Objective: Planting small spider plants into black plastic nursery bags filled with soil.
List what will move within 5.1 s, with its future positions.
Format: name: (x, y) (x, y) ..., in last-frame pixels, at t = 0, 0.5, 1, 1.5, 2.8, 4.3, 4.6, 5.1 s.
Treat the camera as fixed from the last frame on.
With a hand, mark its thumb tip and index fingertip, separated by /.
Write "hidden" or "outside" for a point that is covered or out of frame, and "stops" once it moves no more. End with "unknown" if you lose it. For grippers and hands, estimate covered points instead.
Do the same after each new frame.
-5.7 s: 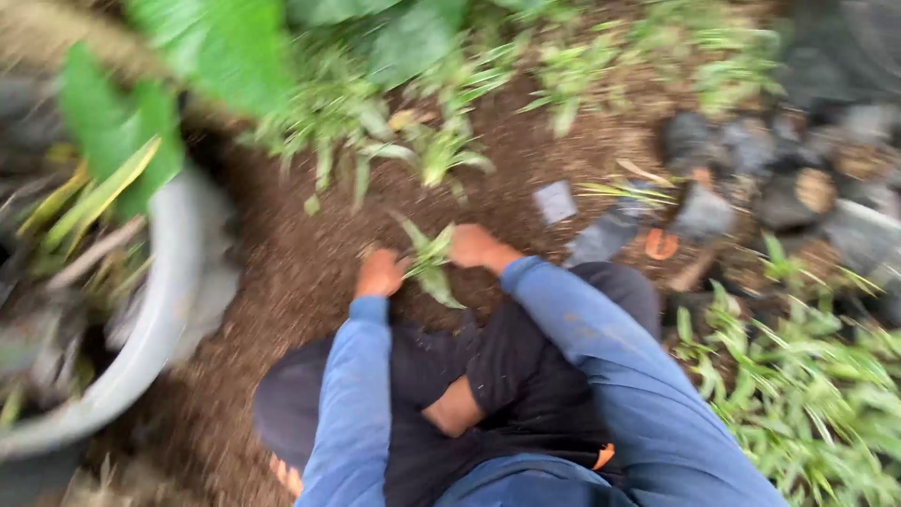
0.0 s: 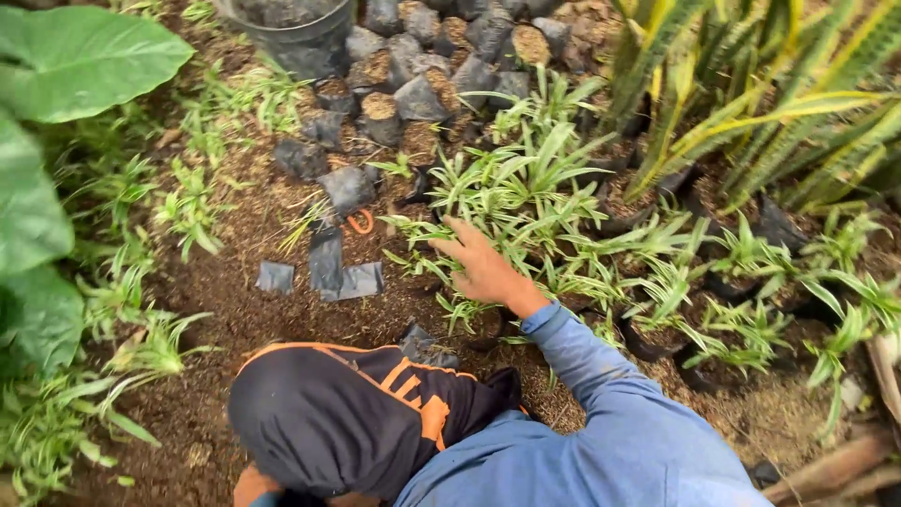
spider plant clump: (158, 349) (158, 349) (158, 349) (152, 371) (157, 449) (169, 449) (159, 450) (140, 460)
left hand: (279, 476)/(269, 463) (308, 424)/(300, 434) (263, 433)/(260, 442) (205, 461)/(199, 460) (194, 437)/(198, 437) (215, 437)/(223, 442) (199, 437)/(207, 434) (164, 445)/(179, 444)
right hand: (454, 268)/(434, 246) (328, 271)/(314, 260) (133, 370)/(131, 359) (179, 385)/(175, 360) (169, 454)/(161, 436) (183, 441)/(178, 443) (184, 434)/(177, 438) (161, 447)/(159, 443)

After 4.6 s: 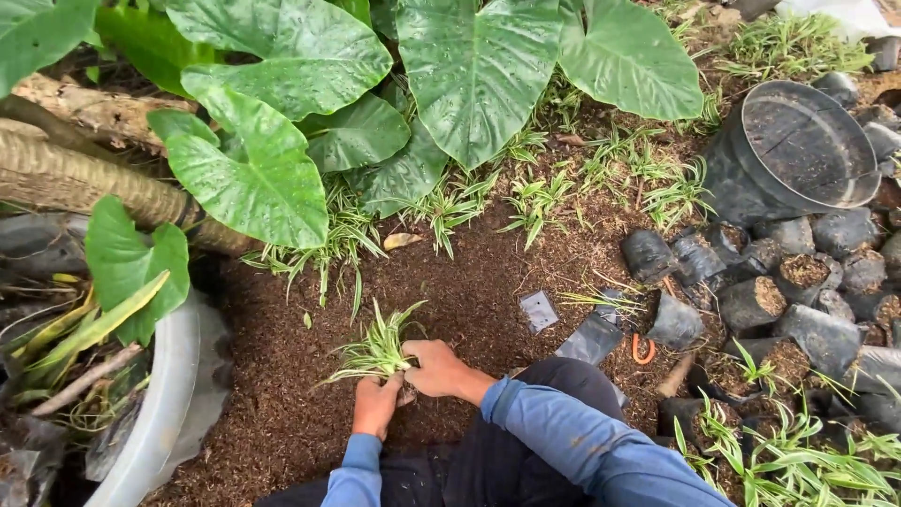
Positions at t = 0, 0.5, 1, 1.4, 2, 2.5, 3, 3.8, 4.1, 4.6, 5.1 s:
spider plant clump: (377, 352) (363, 344) (371, 339) (373, 338) (360, 346) (324, 349) (362, 356) stops
small spider plant offshoot: hidden hidden hidden hidden (408, 317) (411, 262) stops
black nursery bag partly filled with soil: (674, 321) (674, 321) (674, 321) (674, 321) (674, 321) (674, 321) (674, 321) (674, 321) (665, 322) (668, 327) (618, 259)
thin yellow-green plant stalks: (598, 300) (598, 300) (598, 300) (598, 300) (598, 300) (598, 300) (598, 300) (598, 300) (598, 300) (613, 285) (634, 215)
left hand: (401, 373)/(406, 376) (388, 357)/(387, 362) (385, 364)/(380, 360) (383, 362)/(382, 364) (378, 365)/(376, 366) (366, 359)/(350, 357) (400, 398)/(374, 385) (408, 403)/(388, 387) stops
right hand: (413, 372)/(409, 371) (393, 362)/(390, 354) (388, 361)/(389, 348) (396, 356)/(393, 343) (398, 352)/(397, 341) (492, 261)/(495, 247) (528, 286)/(533, 281) (670, 299)/(677, 289) (662, 313)/(649, 299) (670, 306)/(676, 314) (635, 269)/(638, 267)

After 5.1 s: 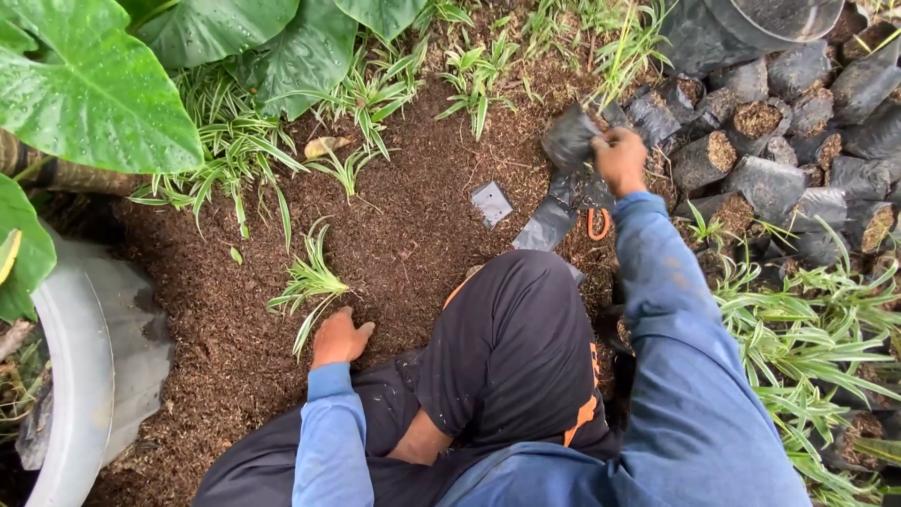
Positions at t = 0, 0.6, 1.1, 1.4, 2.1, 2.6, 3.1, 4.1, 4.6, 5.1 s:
black nursery bag partly filled with soil: (570, 138) (551, 141) stops
left hand: (370, 322)/(347, 310) (371, 322)/(348, 310) (371, 322)/(349, 309) (370, 324)/(349, 311) (370, 327)/(350, 313) (368, 327)/(347, 314) (372, 328)/(350, 316) (374, 330)/(352, 315) (369, 328)/(348, 318) (367, 320)/(349, 330)
right hand: (588, 147)/(591, 144) (591, 227)/(599, 224) (496, 195)/(495, 182) (438, 191)/(444, 172) (577, 247)/(571, 232) (531, 234)/(535, 220) (405, 212)/(400, 208) (405, 220)/(405, 218) (458, 157)/(449, 146) (517, 206)/(523, 199)

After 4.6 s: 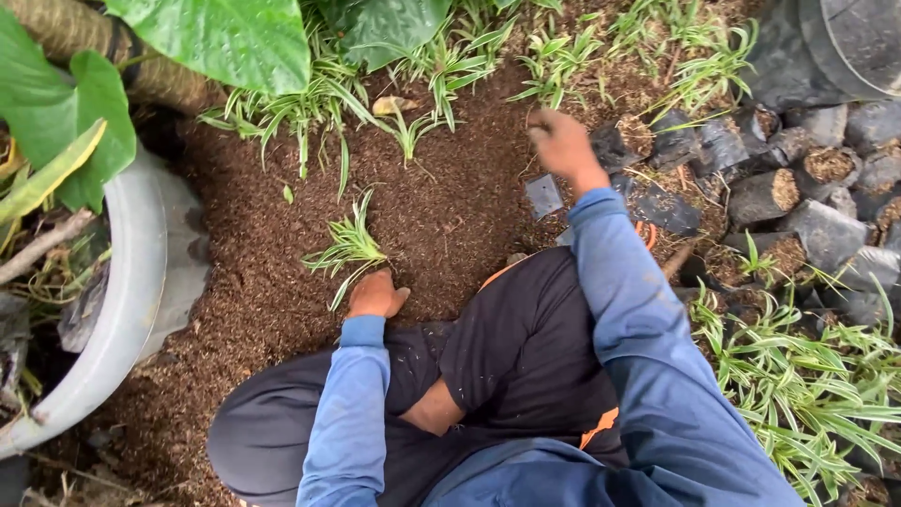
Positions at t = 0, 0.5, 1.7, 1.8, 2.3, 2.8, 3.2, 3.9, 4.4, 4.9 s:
small black nursery bag with holes: (543, 196) (543, 196) (398, 236) (397, 238) (398, 253) (368, 239) (360, 237) (400, 242) (401, 264) (399, 252)
left hand: (406, 289)/(385, 275) (405, 280)/(384, 287) (393, 248)/(401, 254) (393, 248)/(398, 255) (417, 265)/(402, 263) (351, 246)/(343, 272) (372, 238)/(381, 262) (380, 257)/(378, 254) (379, 271)/(396, 256) (383, 273)/(381, 242)
right hand: (531, 138)/(524, 126) (571, 201)/(578, 196) (421, 225)/(435, 229) (421, 225)/(423, 222) (395, 261)/(421, 254) (438, 199)/(437, 195) (384, 253)/(386, 232) (424, 221)/(415, 218) (416, 239)/(404, 248) (418, 256)/(402, 237)

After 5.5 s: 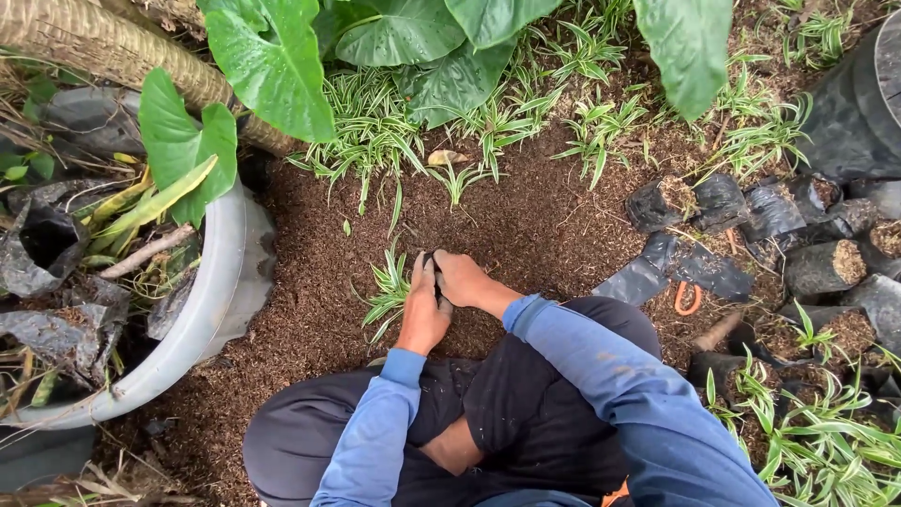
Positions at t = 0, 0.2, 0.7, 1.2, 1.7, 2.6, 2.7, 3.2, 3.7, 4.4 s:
small black nursery bag with holes: (432, 270) (435, 255) (385, 266) (361, 266) (445, 277) (432, 287) (437, 287) (470, 310) stops
left hand: (438, 303)/(427, 258) (439, 304)/(428, 256) (378, 287)/(356, 255) (353, 290)/(333, 260) (431, 293)/(427, 263) (441, 306)/(424, 275) (442, 306)/(427, 274) (458, 324)/(453, 290) stops
right hand: (442, 273)/(439, 272) (434, 281)/(434, 279) (427, 253)/(421, 246) (468, 259)/(467, 242) (492, 262)/(491, 248) (432, 298)/(427, 272) (439, 280)/(435, 265) (494, 230)/(522, 214) (373, 224)/(348, 207) (402, 255)/(391, 236)

